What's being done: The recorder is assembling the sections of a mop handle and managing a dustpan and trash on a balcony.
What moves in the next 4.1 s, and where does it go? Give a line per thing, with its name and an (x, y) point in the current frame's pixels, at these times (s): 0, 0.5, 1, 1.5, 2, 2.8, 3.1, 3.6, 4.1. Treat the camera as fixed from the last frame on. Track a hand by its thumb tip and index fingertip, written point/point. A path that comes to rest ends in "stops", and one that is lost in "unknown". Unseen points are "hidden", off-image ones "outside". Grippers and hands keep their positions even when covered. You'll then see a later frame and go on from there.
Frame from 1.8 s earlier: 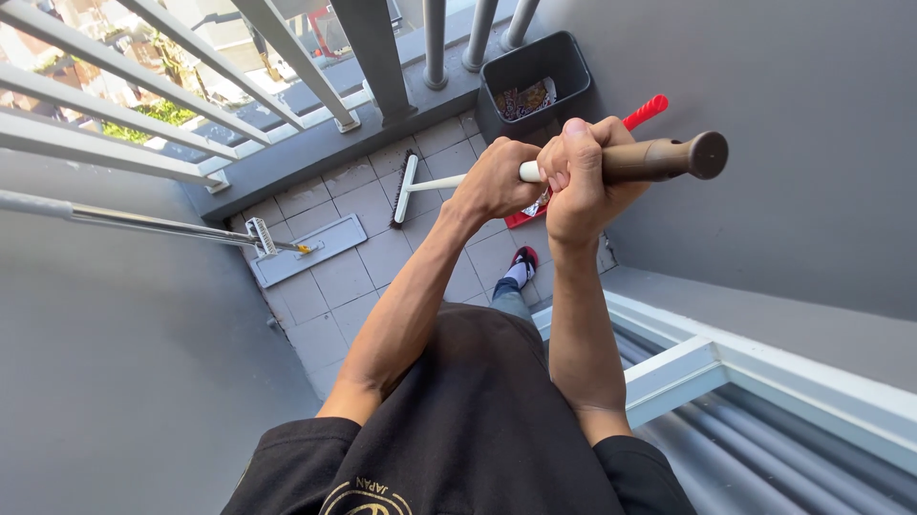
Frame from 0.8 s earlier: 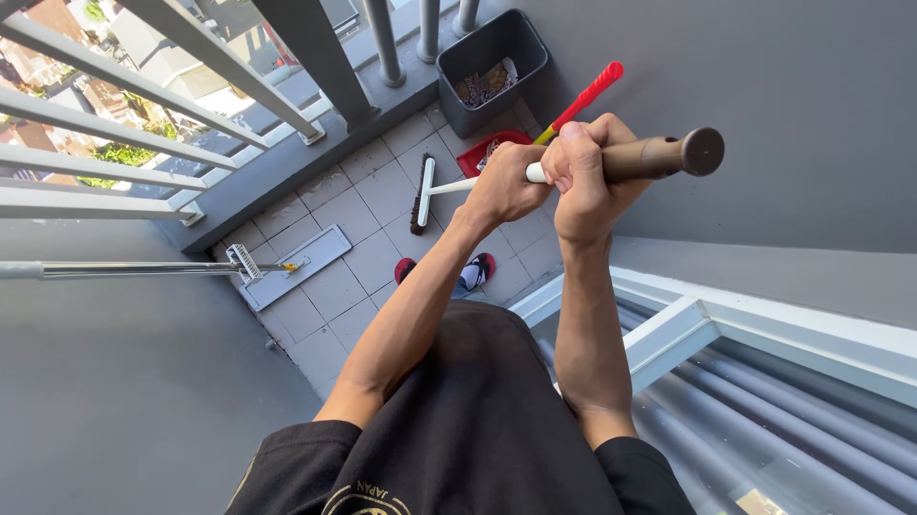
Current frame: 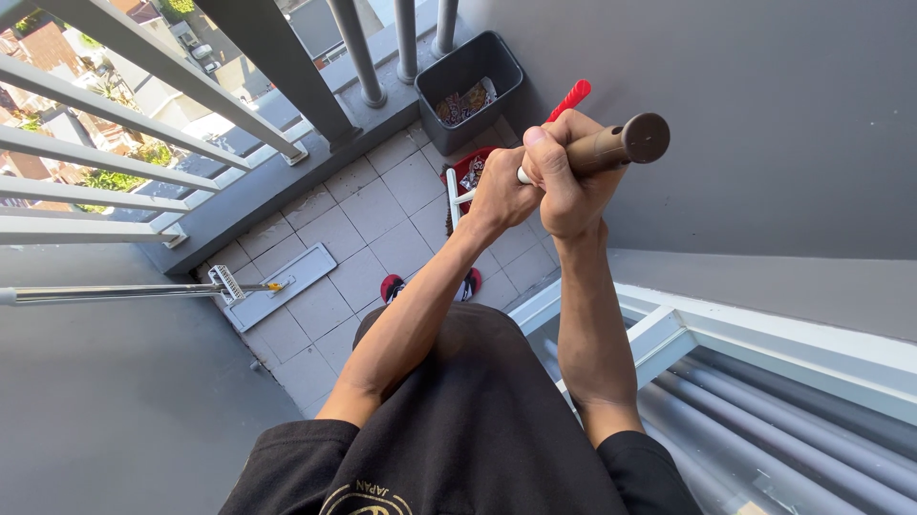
white broom with brown grip: (523, 176) (536, 176) (555, 185) (589, 183) (607, 172) (595, 216) (621, 238) (669, 255) (702, 270)
left hand: (551, 172)/(542, 177) (559, 163)/(554, 173) (588, 168)/(580, 167) (602, 178)/(601, 169) (635, 177)/(638, 156) (628, 239)/(645, 207) (638, 258)/(657, 236) (692, 273)/(718, 246) (731, 288)/(750, 265)
right hand: (537, 131)/(550, 169) (550, 139)/(569, 176) (570, 164)/(579, 187) (593, 184)/(630, 151) (615, 166)/(667, 108) (670, 198)/(731, 169) (683, 228)/(754, 210) (733, 255)/(774, 244) (761, 265)/(805, 258)

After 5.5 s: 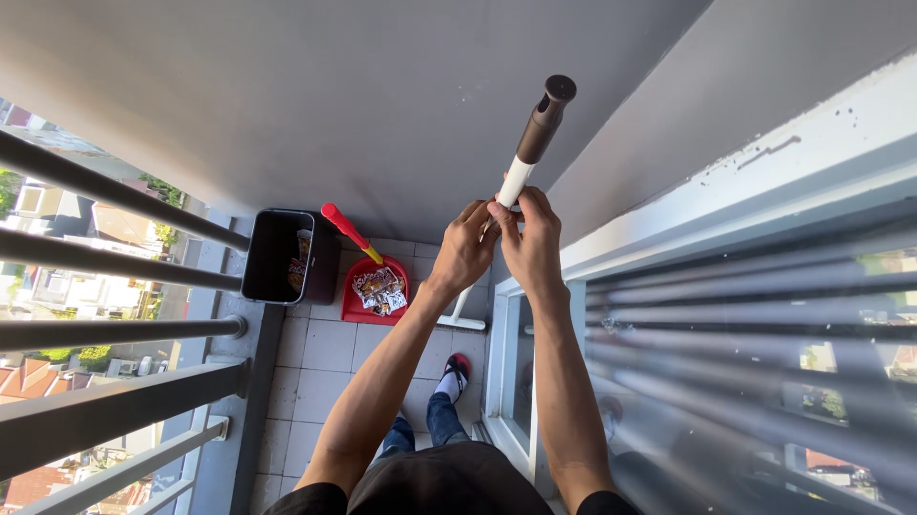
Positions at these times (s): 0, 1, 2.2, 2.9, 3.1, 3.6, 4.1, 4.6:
white broom with brown grip: (496, 220) (494, 175) (483, 213) stops
left hand: (502, 221)/(502, 201) (502, 154)/(500, 140) (347, 260)/(337, 240) (284, 255)/(276, 236) (283, 248)/(275, 228) (309, 224)/(301, 206) (329, 208)/(321, 192) (331, 208)/(325, 193)
right hand: (491, 201)/(501, 178) (495, 124)/(507, 113) (390, 248)/(405, 210) (319, 249)/(338, 216) (316, 248)/(333, 216) (324, 226)/(337, 201) (332, 217)/(341, 192) (339, 216)/(338, 197)

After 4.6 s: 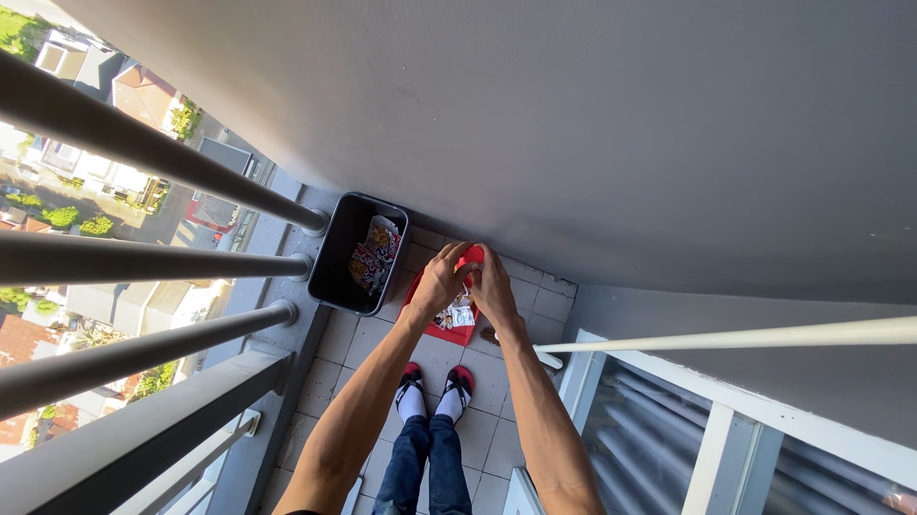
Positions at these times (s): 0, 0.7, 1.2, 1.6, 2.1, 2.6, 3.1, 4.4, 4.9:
red long-handled dustpan: (447, 309) (443, 325) (446, 352) (447, 364) (445, 369) (414, 365) (382, 363) (375, 337) (384, 297)
bunch of food wrappers: (454, 312) (457, 334) (457, 364) (459, 379) (450, 394) (406, 404) (347, 408) (333, 398) (356, 353)
left hand: (476, 265)/(470, 241) (501, 302)/(487, 271) (546, 372)/(532, 331) (577, 431)/(573, 380) (610, 511)/(588, 439) outside outside outside outside
right hand: (473, 267)/(478, 243) (486, 296)/(500, 268) (532, 361)/(546, 335) (556, 407)/(579, 382) (551, 457)/(596, 447) outside outside outside/(396, 498) (435, 435)/(424, 400)

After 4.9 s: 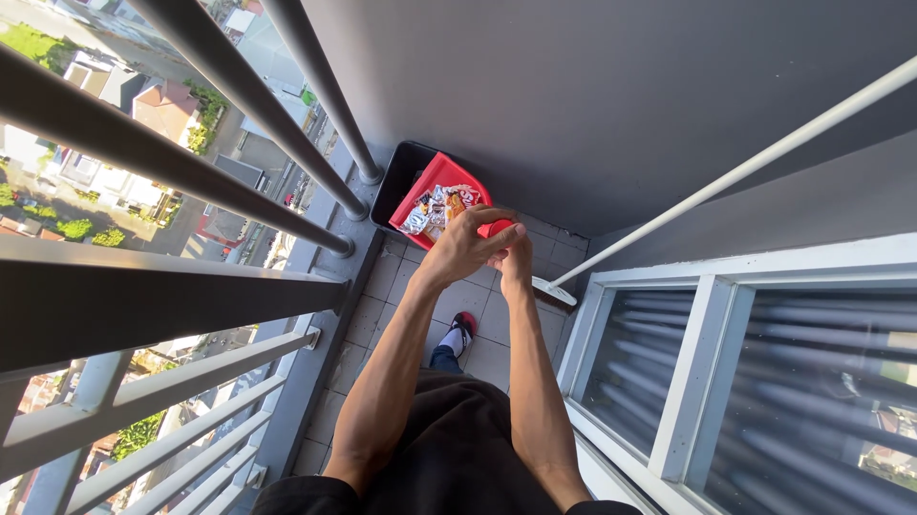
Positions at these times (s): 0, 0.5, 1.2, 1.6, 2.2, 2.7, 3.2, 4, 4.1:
red long-handled dustpan: (443, 205) (435, 197) (436, 181) (438, 173) (429, 166) (422, 160) stops
bunch of food wrappers: (438, 210) (433, 204) (432, 189) (431, 183) (414, 180) (413, 172) (407, 172) (414, 209) (414, 209)
left hand: (522, 230)/(515, 224) (499, 247)/(500, 247) (468, 243)/(460, 240) (460, 255)/(452, 251) (446, 268)/(434, 257) (432, 269)/(436, 263) (426, 273)/(432, 269) stops
right hand: (510, 221)/(496, 219) (483, 235)/(474, 231) (474, 229)/(466, 230) (462, 236)/(466, 228) (449, 238)/(456, 226) (436, 240)/(445, 224) (426, 243)/(438, 224) stops

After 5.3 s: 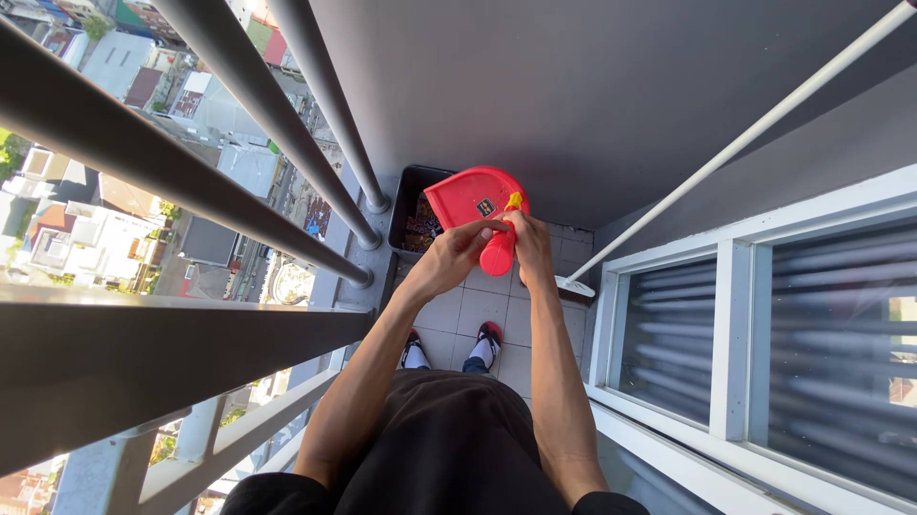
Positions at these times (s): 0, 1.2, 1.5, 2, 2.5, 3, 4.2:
red long-handled dustpan: (479, 205) (488, 286) (499, 288) (509, 281) (504, 266) (502, 252) (481, 233)
left hand: (491, 230)/(506, 227) (593, 221)/(590, 184) (609, 220)/(601, 183) (599, 209)/(586, 179) (565, 190)/(559, 167) (544, 173)/(540, 154) (518, 165)/(515, 151)
right hand: (513, 216)/(495, 222) (564, 227)/(571, 201) (580, 223)/(583, 199) (573, 210)/(572, 194) (553, 196)/(548, 185) (538, 180)/(532, 166) (515, 171)/(509, 157)

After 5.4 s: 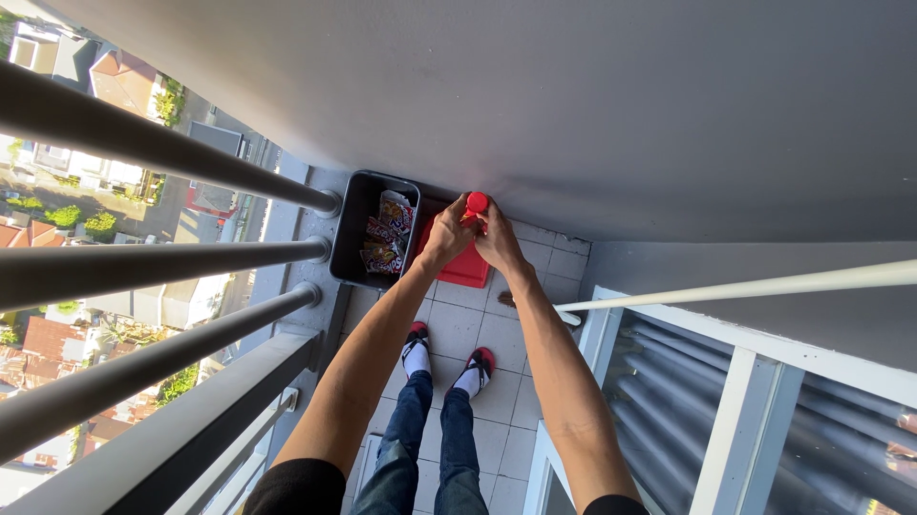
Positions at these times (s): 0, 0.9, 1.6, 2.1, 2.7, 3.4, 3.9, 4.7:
white broom with brown grip: (681, 293) (681, 293) (681, 293) (681, 293) (681, 293) (720, 276) (688, 327) (620, 346)
left hand: (477, 220)/(476, 192) (513, 260)/(504, 214) (637, 401)/(643, 340) (755, 415)/(765, 357) (811, 380)/(825, 318) (860, 381)/(871, 320) (844, 448)/(865, 417) outside
right hand: (479, 228)/(478, 193) (511, 254)/(539, 217) (678, 380)/(745, 349) (790, 393)/(871, 364) (825, 360)/(897, 322) (853, 351)/(880, 314) (822, 425)/(824, 412) outside/(736, 504)

